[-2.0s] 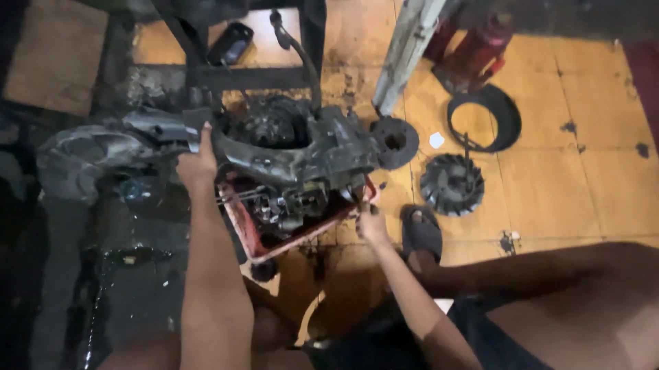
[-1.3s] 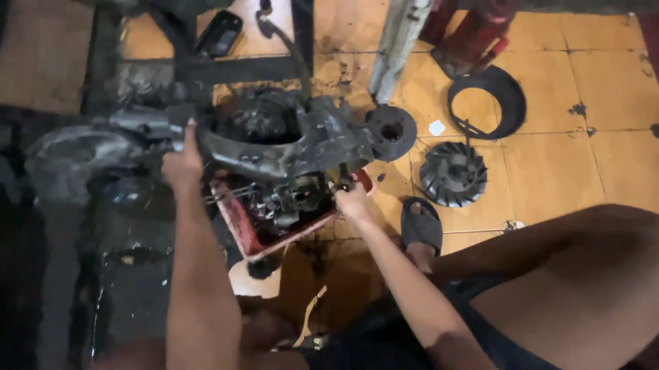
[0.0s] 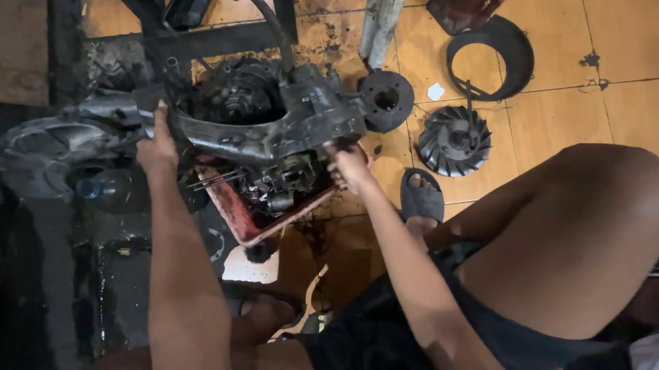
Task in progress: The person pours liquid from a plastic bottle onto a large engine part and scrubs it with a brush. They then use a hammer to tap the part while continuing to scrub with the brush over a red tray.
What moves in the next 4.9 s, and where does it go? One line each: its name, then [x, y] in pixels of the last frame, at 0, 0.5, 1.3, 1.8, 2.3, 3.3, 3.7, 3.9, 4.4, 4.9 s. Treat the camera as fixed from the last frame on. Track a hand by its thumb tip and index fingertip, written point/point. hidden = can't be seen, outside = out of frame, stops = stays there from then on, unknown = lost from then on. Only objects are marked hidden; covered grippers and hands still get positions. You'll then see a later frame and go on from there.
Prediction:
wooden-handled paintbrush: [329, 152] [316, 164] [332, 164] [336, 167] [344, 171] [329, 177] [294, 193] [289, 194] [282, 192] [282, 195]
right hand: [323, 148]/[326, 155] [319, 184]/[324, 177] [333, 167]/[337, 166] [336, 172]/[350, 148] [343, 173]/[344, 169] [324, 178]/[325, 175] [299, 202]/[300, 208] [289, 203]/[292, 203] [281, 197]/[282, 209] [280, 207]/[278, 206]

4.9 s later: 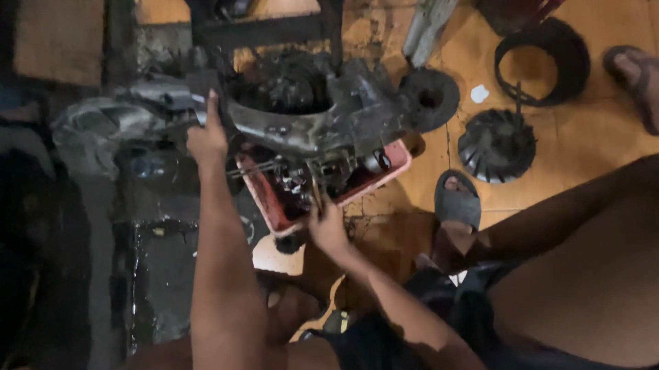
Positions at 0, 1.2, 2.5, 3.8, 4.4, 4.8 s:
wooden-handled paintbrush: [316, 191] [320, 190] [324, 191] [309, 183] [301, 176] [301, 176]
right hand: [313, 203]/[311, 201] [315, 209]/[322, 212] [327, 192]/[326, 208] [313, 195]/[314, 211] [303, 182]/[313, 194] [304, 178]/[311, 192]

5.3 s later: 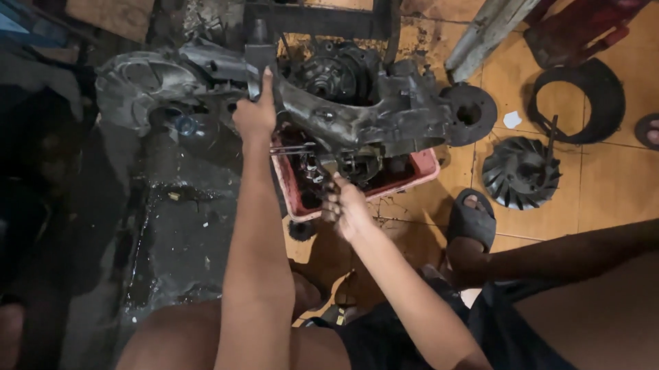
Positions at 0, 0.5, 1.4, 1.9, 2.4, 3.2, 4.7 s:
wooden-handled paintbrush: [333, 172] [348, 171] [361, 165] [352, 167] [356, 158] [453, 131] [387, 94]
right hand: [336, 175]/[336, 188] [349, 177]/[344, 189] [370, 175]/[369, 190] [359, 179]/[352, 193] [364, 164]/[359, 178] [448, 151]/[455, 165] [388, 117]/[393, 106]

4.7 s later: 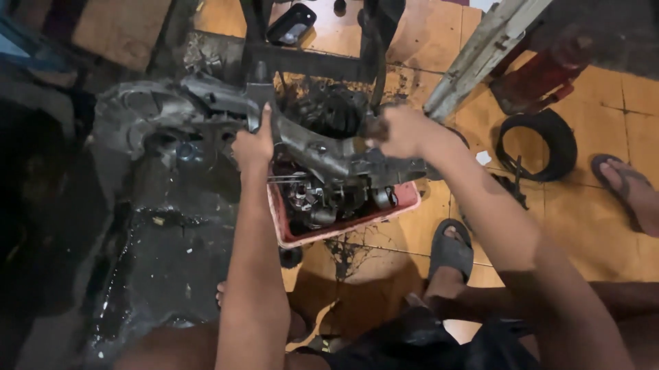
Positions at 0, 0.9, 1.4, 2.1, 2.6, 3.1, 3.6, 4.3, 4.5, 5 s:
wooden-handled paintbrush: [375, 131] [391, 131] [401, 140] [406, 139] [433, 147] [437, 155] [447, 158] [460, 185] [457, 185] [451, 192]
right hand: [376, 151]/[380, 142] [405, 150]/[409, 136] [415, 160]/[415, 151] [415, 152]/[417, 146] [443, 151]/[446, 150] [451, 157]/[448, 146] [463, 167]/[465, 166] [475, 199]/[476, 199] [468, 192]/[471, 201] [453, 198]/[458, 214]

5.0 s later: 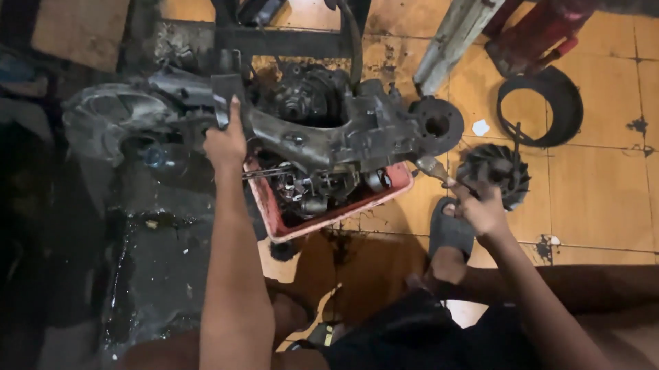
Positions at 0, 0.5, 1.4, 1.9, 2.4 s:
wooden-handled paintbrush: [441, 173] [441, 174] [435, 173] [440, 159] [464, 121]
right hand: [444, 178]/[449, 195] [447, 183]/[446, 198] [442, 181]/[441, 181] [440, 168]/[446, 172] [491, 137]/[491, 134]

